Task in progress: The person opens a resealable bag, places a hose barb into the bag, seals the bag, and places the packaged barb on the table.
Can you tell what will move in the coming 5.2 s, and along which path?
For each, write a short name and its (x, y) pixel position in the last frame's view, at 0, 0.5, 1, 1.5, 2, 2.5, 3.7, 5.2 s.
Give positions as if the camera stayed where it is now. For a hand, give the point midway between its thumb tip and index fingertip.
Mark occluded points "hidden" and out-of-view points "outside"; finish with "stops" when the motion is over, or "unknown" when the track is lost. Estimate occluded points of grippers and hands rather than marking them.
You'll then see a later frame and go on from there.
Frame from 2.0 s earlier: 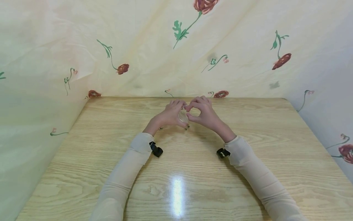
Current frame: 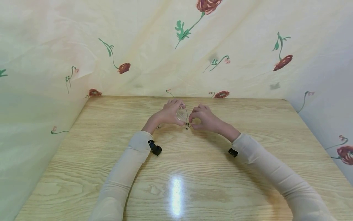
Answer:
small metal hose barb: (189, 126) (189, 126) (189, 126) (189, 126) (191, 127) (191, 127) (192, 125) (191, 116)
right hand: (197, 125) (196, 127) (195, 129) (197, 129) (198, 129) (199, 130) (199, 126) (197, 115)

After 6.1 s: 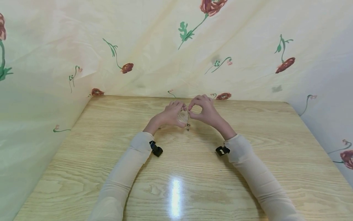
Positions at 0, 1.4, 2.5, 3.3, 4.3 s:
right hand: (194, 112) (191, 112) (192, 113) (197, 119) (195, 129)

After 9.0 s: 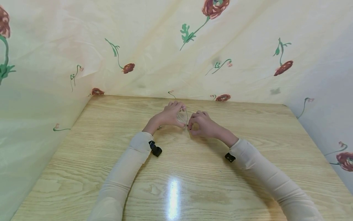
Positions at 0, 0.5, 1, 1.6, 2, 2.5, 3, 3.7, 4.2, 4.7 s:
small metal hose barb: (189, 130) (189, 129) (189, 127) (191, 125) (190, 123) (190, 121) (190, 118) (188, 114) stops
right hand: (196, 131) (196, 130) (196, 129) (197, 126) (197, 124) (196, 121) (196, 119) (194, 115) stops

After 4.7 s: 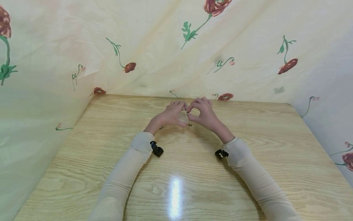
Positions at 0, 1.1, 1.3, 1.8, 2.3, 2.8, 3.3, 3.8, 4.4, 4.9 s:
right hand: (194, 113) (194, 114) (196, 115) (200, 117) (201, 123) (199, 126) (198, 127) (198, 128) stops

